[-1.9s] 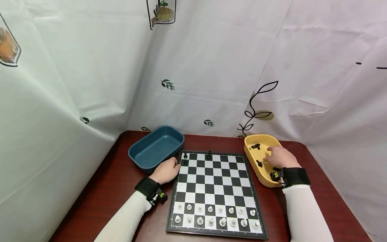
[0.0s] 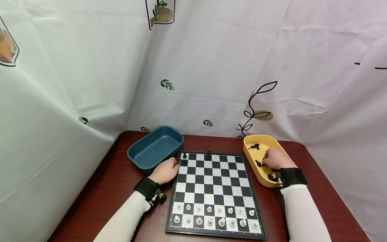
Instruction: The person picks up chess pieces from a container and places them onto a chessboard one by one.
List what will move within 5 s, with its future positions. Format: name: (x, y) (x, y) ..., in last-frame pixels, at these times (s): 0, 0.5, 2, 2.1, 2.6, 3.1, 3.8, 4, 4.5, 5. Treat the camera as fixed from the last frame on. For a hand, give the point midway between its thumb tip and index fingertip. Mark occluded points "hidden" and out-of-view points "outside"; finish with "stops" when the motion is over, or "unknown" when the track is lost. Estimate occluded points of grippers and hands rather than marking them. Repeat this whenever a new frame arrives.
black chess pawn: (264, 165) (264, 164) hidden hidden hidden (193, 159) (192, 161) stops
right hand: (268, 164) (268, 160) (241, 142) (234, 144) (204, 154) (193, 162) (190, 164) (191, 164) (193, 162) (206, 154)

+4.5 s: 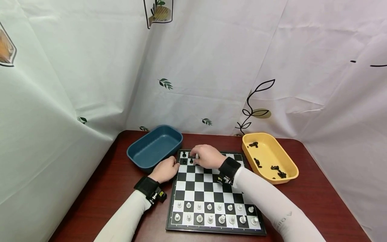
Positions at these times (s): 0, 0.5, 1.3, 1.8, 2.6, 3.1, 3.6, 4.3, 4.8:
black chess pawn: (256, 161) (256, 161) (256, 161) (256, 161) (256, 161) (256, 161) (257, 161) (259, 159) (262, 149)
right hand: (192, 160) (206, 153) (247, 142) (263, 140) (260, 153) (258, 162) (258, 164) (261, 160) (262, 152)

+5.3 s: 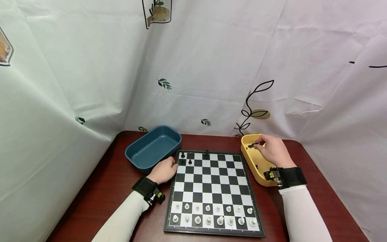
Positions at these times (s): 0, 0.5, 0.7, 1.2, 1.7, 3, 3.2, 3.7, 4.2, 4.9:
black chess pawn: (256, 145) (240, 149) (234, 151) (217, 155) (206, 159) (198, 161) stops
right hand: (258, 146) (245, 145) (237, 147) (217, 156) (205, 162) (197, 164) (197, 164) (201, 161) (223, 149) (252, 142)

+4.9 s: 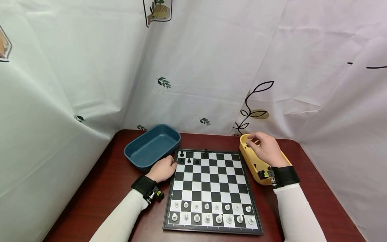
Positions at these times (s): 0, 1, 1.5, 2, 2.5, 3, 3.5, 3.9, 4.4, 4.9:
black chess pawn: (255, 165) (255, 165) (255, 165) (255, 165) (255, 165) (254, 165) (254, 164) (254, 164) (254, 164) (256, 152)
right hand: (250, 141) (257, 154) (257, 164) (257, 165) (260, 153) (256, 166) (258, 167) (256, 166) (258, 160) (257, 155)

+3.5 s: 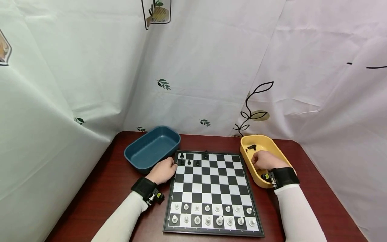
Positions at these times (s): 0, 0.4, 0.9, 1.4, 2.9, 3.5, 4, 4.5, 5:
black chess pawn: (255, 165) (255, 165) (255, 165) (256, 153) hidden (210, 158) (206, 161) stops
right hand: (259, 168) (257, 167) (258, 161) (257, 155) (228, 149) (210, 160) (205, 165) stops

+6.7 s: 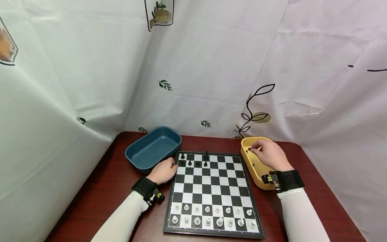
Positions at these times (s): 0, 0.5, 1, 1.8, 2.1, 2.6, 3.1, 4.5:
black chess pawn: (253, 164) (253, 164) (253, 164) (254, 164) (254, 164) (255, 165) (257, 157) (232, 148)
right hand: (254, 151) (255, 154) (260, 151) (256, 166) (257, 167) (257, 168) (258, 159) (232, 149)

